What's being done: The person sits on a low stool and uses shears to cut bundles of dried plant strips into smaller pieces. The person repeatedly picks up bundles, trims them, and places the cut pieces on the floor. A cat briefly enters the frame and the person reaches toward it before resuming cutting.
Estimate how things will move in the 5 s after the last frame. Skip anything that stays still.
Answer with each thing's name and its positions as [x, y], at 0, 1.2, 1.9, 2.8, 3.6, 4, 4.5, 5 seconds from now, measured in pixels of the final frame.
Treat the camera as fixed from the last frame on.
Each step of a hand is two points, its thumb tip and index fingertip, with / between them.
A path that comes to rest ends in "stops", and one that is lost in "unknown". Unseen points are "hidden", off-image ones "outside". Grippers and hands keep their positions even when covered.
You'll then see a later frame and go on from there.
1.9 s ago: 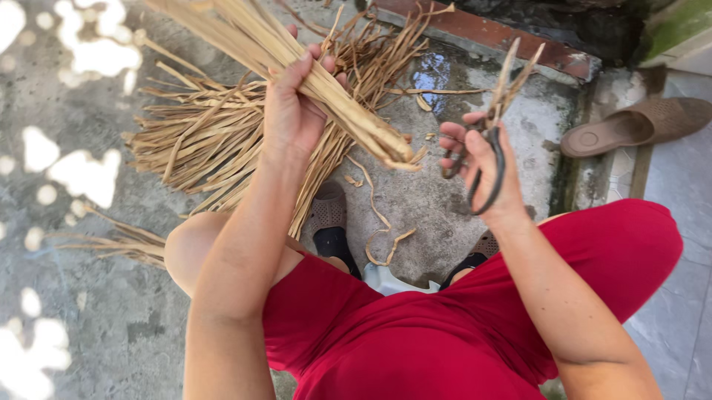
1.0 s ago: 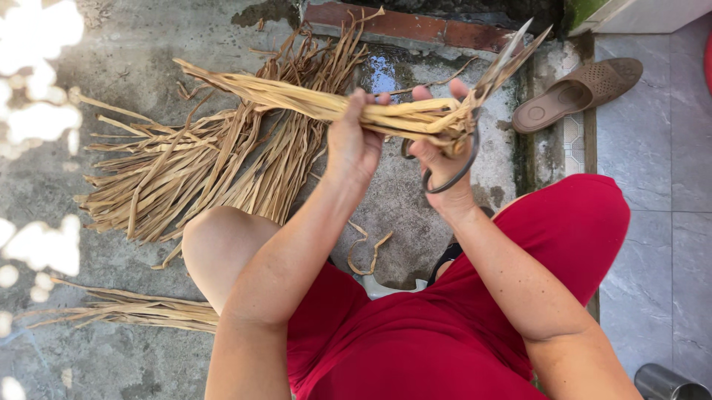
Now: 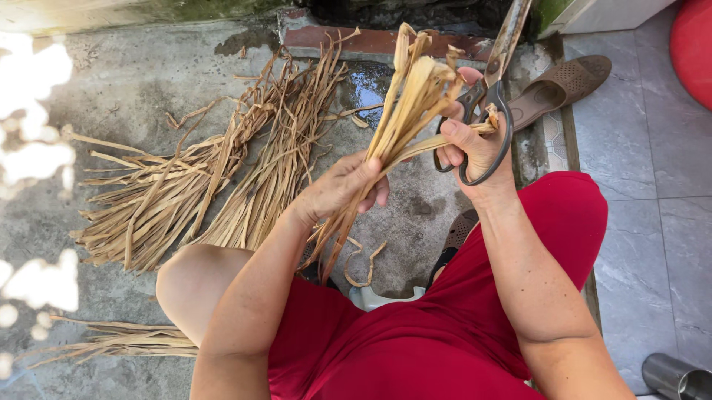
black-handled metal shears: [487, 94] [510, 102] [443, 142] [437, 150] [454, 156] [435, 157] [431, 163] [427, 162]
bundle of dried plant strips: [373, 156] [319, 136] [286, 136] [280, 150] [283, 163] [294, 169] [289, 169] [299, 174]
left hand: [376, 159]/[391, 171] [345, 142]/[347, 134] [309, 135]/[309, 126] [304, 149]/[303, 133] [310, 164]/[310, 158] [321, 174]/[322, 158] [317, 175]/[318, 160] [324, 183]/[328, 176]
right hand: [448, 127]/[465, 74] [485, 114]/[485, 86] [420, 173]/[437, 130] [421, 176]/[429, 151] [435, 183]/[437, 147] [420, 195]/[427, 151] [416, 192]/[428, 166] [411, 191]/[420, 159]

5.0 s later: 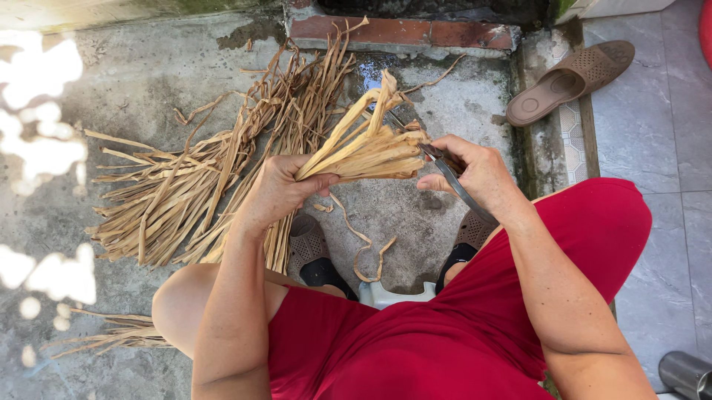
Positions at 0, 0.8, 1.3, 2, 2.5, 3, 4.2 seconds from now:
black-handled metal shears: [436, 158] [438, 152] [439, 153] [448, 148] [449, 151] [447, 151] [438, 122]
bundle of dried plant strips: [306, 171] [307, 170] [312, 169] [320, 167] [322, 161] [320, 164] [342, 145]
left hand: [332, 180]/[335, 172] [333, 179]/[335, 175] [340, 174]/[342, 167] [331, 159]/[338, 157] [339, 158]/[338, 140] [336, 159]/[337, 142] [365, 159]/[361, 145]
right hand: [419, 187]/[430, 155] [421, 184]/[431, 160] [418, 192]/[434, 145] [427, 192]/[438, 144] [423, 188]/[440, 136] [423, 181]/[442, 150] [417, 168]/[417, 126]

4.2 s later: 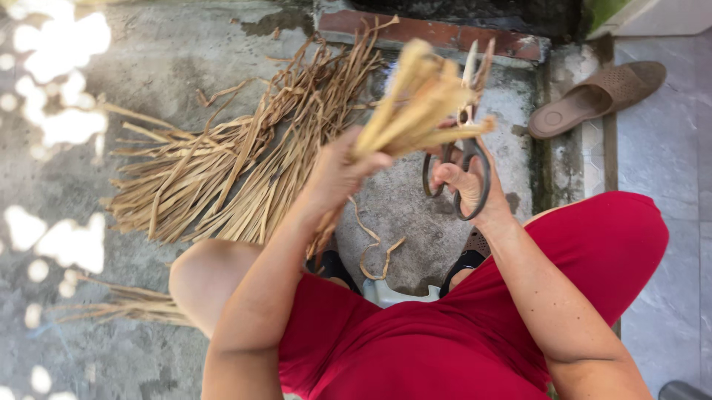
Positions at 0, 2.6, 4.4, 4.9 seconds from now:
bundle of dried plant strips: [369, 142] [329, 82] hidden hidden
left hand: [391, 158]/[388, 144] [330, 69]/[338, 74] unknown

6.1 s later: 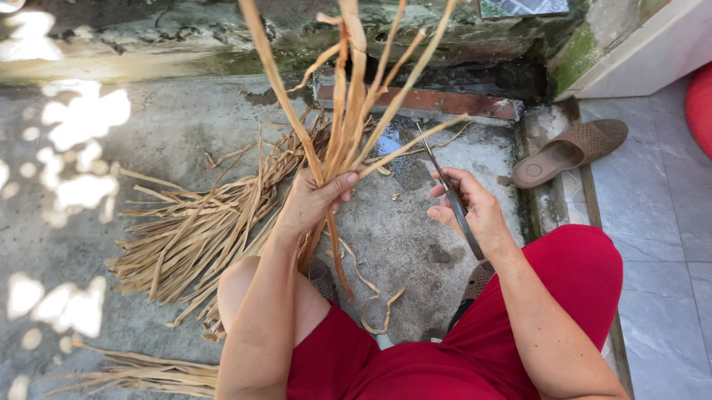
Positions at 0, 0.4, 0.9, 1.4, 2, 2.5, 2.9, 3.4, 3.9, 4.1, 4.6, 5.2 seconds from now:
black-handled metal shears: [448, 189] [464, 192] [449, 195] [445, 194] [466, 190] [454, 196] [477, 189] [468, 197] [457, 193] [459, 188] [424, 219] [474, 167]
bundle of dried plant strips: [337, 156] [347, 161] [362, 179] [351, 179] [329, 184] [318, 188] [289, 191] [294, 200] [289, 208] [305, 214] [301, 211] [313, 221]
left hand: [354, 178]/[361, 172] [357, 173]/[369, 187] [366, 187]/[375, 195] [366, 191]/[371, 183] [343, 198]/[350, 189] [332, 206]/[339, 199] [300, 207]/[305, 204] [299, 222]/[307, 211] [298, 227]/[301, 223] [313, 235]/[317, 232] [304, 228]/[308, 225] [316, 241]/[321, 239]
right hand: [429, 212]/[436, 175] [441, 220]/[449, 186] [429, 217]/[438, 187] [426, 220]/[439, 186] [444, 215]/[451, 184] [435, 224]/[440, 197] [458, 207]/[459, 185] [446, 221]/[452, 196] [450, 209]/[440, 188] [449, 208]/[439, 188] [436, 230]/[407, 226] [463, 185]/[449, 165]

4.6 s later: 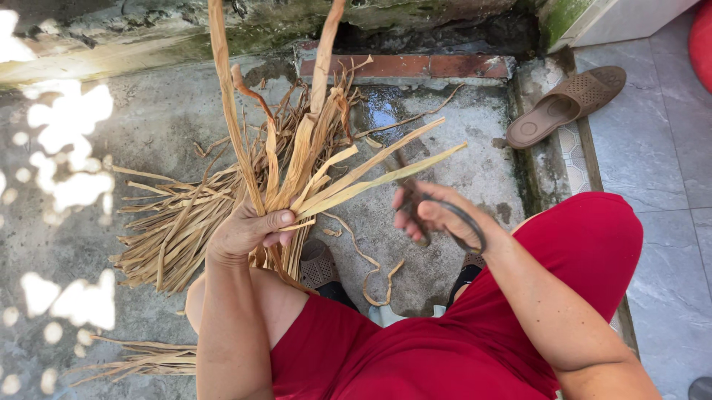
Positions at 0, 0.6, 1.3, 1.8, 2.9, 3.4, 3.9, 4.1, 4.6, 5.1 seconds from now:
black-handled metal shears: [414, 196] [462, 136] [391, 174] [457, 140] [450, 162] [442, 172] [444, 172] [465, 159] [470, 146] [412, 161]
bundle of dried plant strips: [287, 198] [301, 207] [305, 210] [299, 209] [315, 211] [310, 202] [315, 210] [317, 215] [318, 217] [320, 145]
left hand: [292, 215]/[296, 212] [306, 227]/[312, 224] [317, 226]/[318, 227] [301, 227]/[302, 228] [322, 224]/[324, 228] [327, 203]/[317, 216] [349, 208]/[348, 199] [348, 217]/[352, 201] [348, 219]/[351, 203] [339, 144]/[343, 154]
right hand: [426, 206]/[398, 204] [450, 156]/[437, 136] [409, 182]/[373, 186] [438, 158]/[436, 138] [433, 184]/[436, 168] [427, 206]/[434, 172] [427, 199]/[435, 177] [447, 183]/[450, 157] [452, 167]/[458, 152] [386, 186]/[397, 158]

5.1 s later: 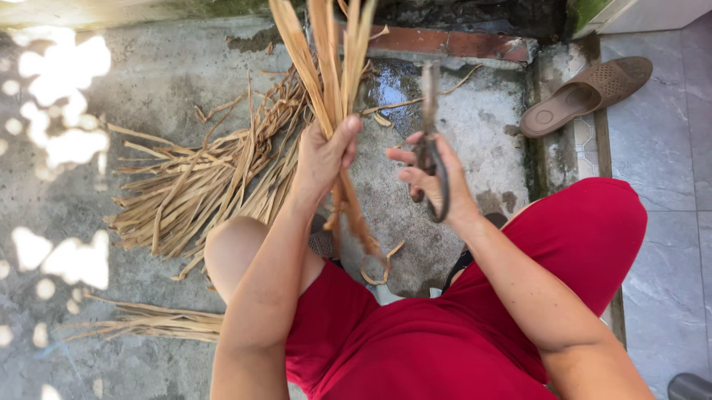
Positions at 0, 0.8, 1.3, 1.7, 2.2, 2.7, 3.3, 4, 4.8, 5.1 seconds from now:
black-handled metal shears: [429, 142] [449, 142] [479, 108] [419, 135] [458, 151] [469, 161] [473, 152] [485, 158] [455, 136] [449, 133]
bundle of dried plant strips: [335, 117] [444, 117] [379, 126] [313, 107] [123, 202] [64, 399] [163, 342] [171, 328] stops
bundle of dried plant strips: hidden hidden hidden hidden hidden [280, 191] [280, 191] [295, 179] [216, 201] [186, 206]
left hand: [356, 117]/[358, 129] [425, 220]/[395, 138] [388, 154]/[396, 152] [360, 105]/[356, 88] [126, 141]/[150, 143] [136, 363]/[112, 376] [221, 339]/[191, 357] [255, 236]/[249, 231] [183, 244]/[183, 231] [165, 252]/[160, 247]
right hand: [400, 166]/[413, 138] [412, 141]/[427, 122] [461, 106]/[462, 103] [410, 140]/[402, 133] [455, 122]/[441, 126] [460, 130]/[452, 133] [471, 137]/[463, 142] [484, 141]/[476, 144] [452, 125]/[445, 126] [445, 126]/[439, 126]

